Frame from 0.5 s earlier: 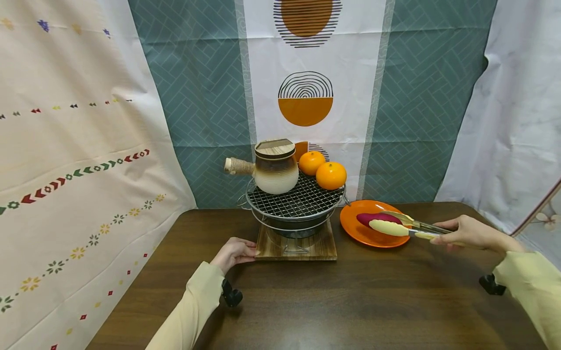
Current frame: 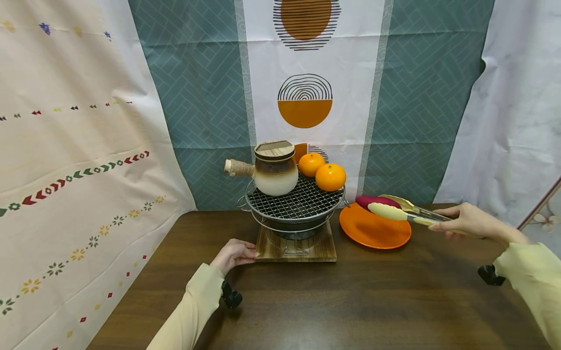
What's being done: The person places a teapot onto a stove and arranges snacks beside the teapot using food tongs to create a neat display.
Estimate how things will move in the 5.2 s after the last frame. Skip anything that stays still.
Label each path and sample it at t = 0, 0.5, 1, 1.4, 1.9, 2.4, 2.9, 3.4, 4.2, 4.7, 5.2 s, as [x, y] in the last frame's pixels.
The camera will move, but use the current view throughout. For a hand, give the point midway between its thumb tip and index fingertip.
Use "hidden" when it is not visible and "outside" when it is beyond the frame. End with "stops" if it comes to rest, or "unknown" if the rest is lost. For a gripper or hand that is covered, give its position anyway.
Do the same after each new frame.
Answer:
purple sweet potato: [377, 202] [377, 187] [375, 173] [373, 164] [362, 158] [348, 160] [332, 166] [320, 174] [305, 189] [301, 193] [298, 195]
yellow-tipped food tongs: [415, 215] [416, 200] [416, 187] [417, 180] [408, 174] [396, 173] [381, 177] [369, 182] [351, 192] [345, 196] [342, 198]
right hand: [432, 220] [433, 208] [434, 195] [435, 187] [426, 181] [413, 180] [397, 182] [386, 185] [366, 194] [359, 198] [356, 199]

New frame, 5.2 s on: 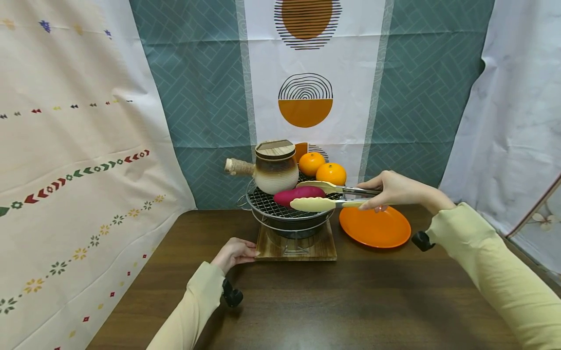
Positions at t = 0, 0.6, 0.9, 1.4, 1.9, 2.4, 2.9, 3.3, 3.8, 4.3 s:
yellow-tipped food tongs: [343, 197] [342, 198] [343, 196] [349, 186] [364, 176] [378, 174] [389, 175] [396, 177] [410, 182] [428, 198]
right hand: [356, 198] [355, 199] [356, 197] [364, 188] [379, 180] [391, 180] [402, 182] [406, 188] [417, 197] [433, 215]

